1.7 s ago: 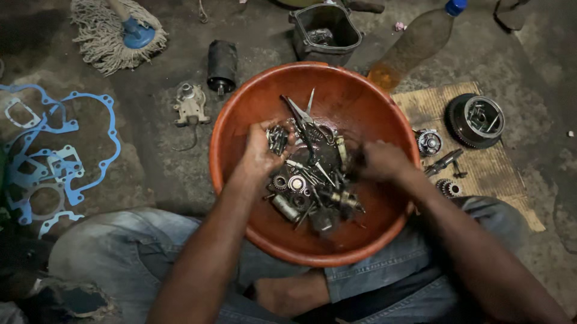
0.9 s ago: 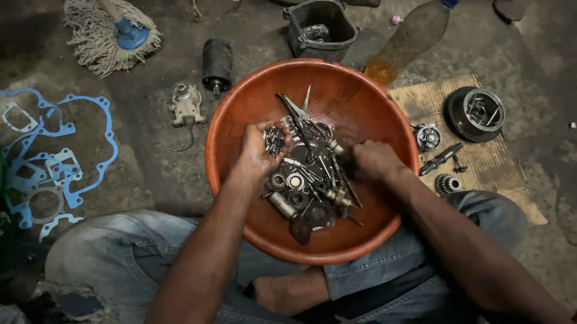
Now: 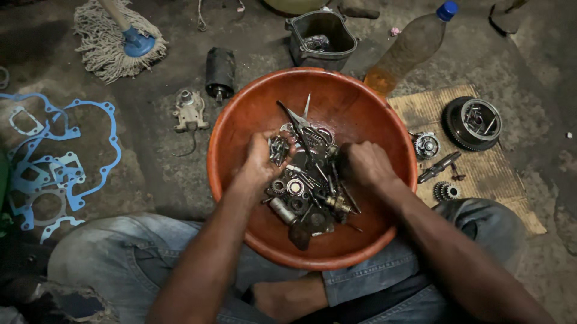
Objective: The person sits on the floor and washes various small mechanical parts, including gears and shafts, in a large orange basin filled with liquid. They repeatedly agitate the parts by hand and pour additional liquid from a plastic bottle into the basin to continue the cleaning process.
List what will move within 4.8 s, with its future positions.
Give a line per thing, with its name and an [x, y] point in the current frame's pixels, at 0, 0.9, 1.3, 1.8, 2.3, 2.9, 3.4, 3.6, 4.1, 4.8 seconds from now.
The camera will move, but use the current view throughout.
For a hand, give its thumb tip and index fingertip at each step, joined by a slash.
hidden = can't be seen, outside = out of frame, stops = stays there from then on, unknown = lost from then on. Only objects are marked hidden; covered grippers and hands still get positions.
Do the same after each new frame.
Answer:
handful of small bolts: [279, 149] [282, 150] [270, 144] [262, 138] [263, 134] [258, 107] [262, 135] [266, 137] stops
large orange basin: [312, 168] [312, 168] [312, 168] [312, 168] [312, 168] [331, 178] [313, 188] stops
pile of metal gears, shafts and tools: [309, 186] [309, 185] [307, 185] [304, 195] [304, 179] [304, 179] [304, 179] [303, 179] [307, 203] [303, 206]
left hand: [275, 131]/[285, 134] [279, 133]/[290, 136] [268, 126]/[278, 127] [257, 119]/[264, 123] [257, 116]/[264, 118] [255, 83]/[263, 84] [258, 113]/[265, 116] [261, 117]/[270, 121] [265, 115]/[273, 119] [261, 116]/[268, 119]
right hand: [350, 162]/[355, 163] [352, 157]/[353, 151] [298, 138]/[303, 104] [313, 194]/[294, 170] [323, 117]/[323, 93] [318, 119]/[327, 107] [319, 145]/[303, 111] [320, 170]/[311, 154] [337, 196]/[316, 190] [292, 128]/[301, 140]

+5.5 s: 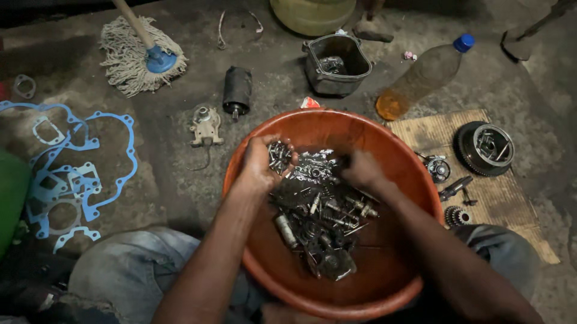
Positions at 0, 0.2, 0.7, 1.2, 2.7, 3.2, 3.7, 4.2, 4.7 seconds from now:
handful of small bolts: [279, 156] [281, 158] [281, 158] [282, 158] [276, 155] [280, 156] [315, 155] [279, 153] [306, 157]
left hand: [275, 136]/[282, 139] [277, 136]/[284, 140] [278, 137]/[286, 143] [278, 136]/[285, 141] [274, 134]/[281, 140] [273, 135]/[280, 138] [306, 131]/[319, 134] [270, 135]/[279, 136] [301, 131]/[314, 131]
right hand: [340, 173]/[338, 158] [318, 184]/[315, 171] [347, 200]/[340, 178] [330, 181]/[338, 172] [354, 179]/[351, 173] [300, 147]/[293, 153] [330, 130]/[325, 133] [298, 151]/[288, 161] [315, 141]/[310, 135]

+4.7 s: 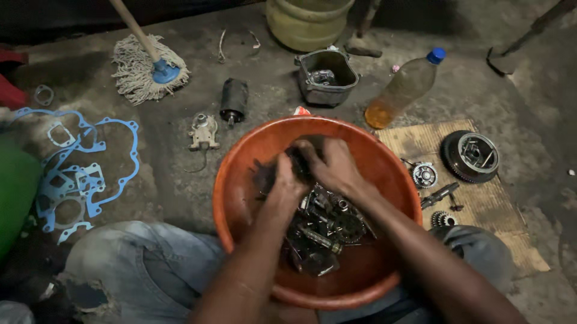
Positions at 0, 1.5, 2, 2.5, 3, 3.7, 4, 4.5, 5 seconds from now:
handful of small bolts: [300, 163] [329, 153] [327, 155] [327, 156] [309, 155] [267, 154] [294, 155] [331, 164] [341, 160]
left hand: [297, 140]/[309, 140] [322, 123]/[333, 139] [318, 125]/[332, 135] [320, 127]/[330, 132] [297, 140]/[310, 133] [258, 140]/[267, 137] [293, 136]/[308, 130] [325, 144]/[332, 143] [364, 154]/[350, 134]
right hand: [305, 146]/[302, 141] [337, 137]/[333, 127] [334, 140]/[331, 122] [335, 138]/[331, 126] [348, 116]/[335, 117] [299, 144]/[290, 151] [302, 137]/[297, 131] [341, 140]/[333, 131] [340, 146]/[330, 140]

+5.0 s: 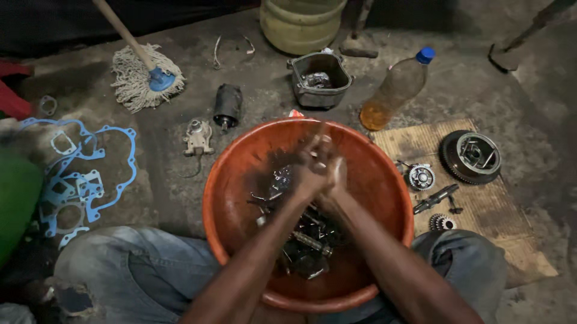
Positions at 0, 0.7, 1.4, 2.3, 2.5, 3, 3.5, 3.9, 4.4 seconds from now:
handful of small bolts: [320, 162] [315, 160] [322, 154] [313, 155] [305, 154] [314, 155] [311, 157] [319, 155] [316, 158]
left hand: [340, 155]/[326, 135] [306, 132]/[317, 148] [314, 137]/[320, 126] [305, 136]/[315, 134] [299, 126]/[314, 132] [305, 126]/[322, 131] [305, 132]/[313, 126] [312, 140]/[317, 129] [310, 144]/[313, 137]
right hand: [319, 147]/[311, 142] [322, 145]/[316, 132] [331, 142]/[322, 130] [323, 132]/[317, 122] [314, 140]/[314, 122] [321, 136]/[314, 126] [317, 142]/[311, 134] [320, 135]/[313, 126] [320, 140]/[314, 131]

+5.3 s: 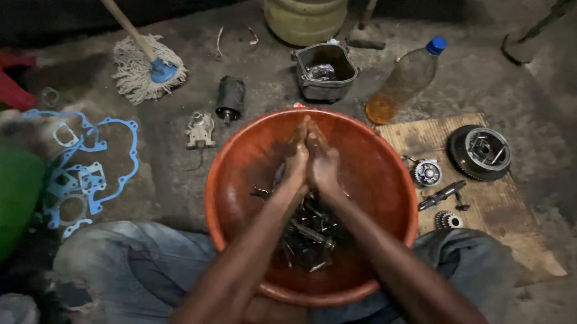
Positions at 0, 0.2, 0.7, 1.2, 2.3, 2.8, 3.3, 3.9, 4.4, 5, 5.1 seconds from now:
handful of small bolts: [308, 151] [312, 151] [299, 150] [262, 158] [315, 161] [320, 153] [321, 150] [323, 150] [323, 143] [328, 149] [326, 151]
left hand: [299, 126]/[318, 133] [302, 138]/[322, 143] [286, 140]/[298, 129] [250, 144]/[263, 135] [312, 142]/[325, 144] [334, 143]/[323, 125] [308, 119]/[320, 113] [317, 119]/[329, 136] [316, 110]/[329, 120] [319, 126]/[331, 129] [316, 116]/[332, 130]
right hand: [316, 135]/[309, 133] [317, 127]/[317, 118] [340, 121]/[333, 117] [293, 155]/[289, 165] [325, 148]/[322, 139] [325, 139]/[316, 132] [324, 131]/[324, 117] [323, 134]/[323, 116] [332, 125]/[322, 112] [326, 124]/[318, 118] [326, 128]/[317, 121]

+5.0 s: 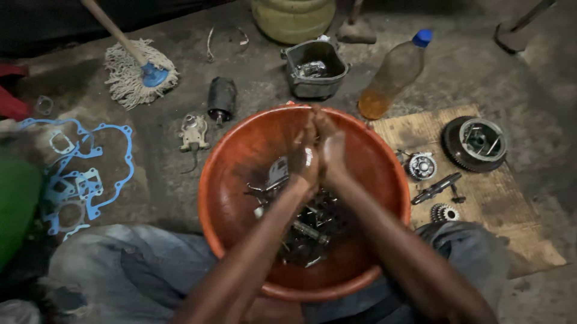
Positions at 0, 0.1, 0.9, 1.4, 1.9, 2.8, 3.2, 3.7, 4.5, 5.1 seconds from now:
handful of small bolts: [318, 147] [317, 149] [303, 147] [310, 144] [296, 148] [290, 147] [294, 152] stops
plastic bottle with blue cap: [394, 75] [394, 75] [394, 75] [394, 75] [394, 75] [380, 96] [371, 62] [395, 74] [397, 79] [392, 84]
left hand: [307, 124]/[321, 126] [304, 114]/[322, 128] [305, 127]/[316, 120] [296, 132]/[309, 119] [283, 136]/[291, 121] [282, 134]/[287, 128] [287, 137]/[294, 133] [286, 138]/[294, 136] [283, 136]/[288, 133] [285, 138]/[289, 133]
right hand: [315, 122]/[308, 117] [316, 125]/[306, 119] [311, 131]/[303, 124] [326, 113]/[309, 107] [340, 148]/[333, 138] [396, 69]/[374, 78] [357, 87]/[373, 46] [408, 86]/[410, 62] [405, 97]/[407, 71] [417, 83]/[406, 72]

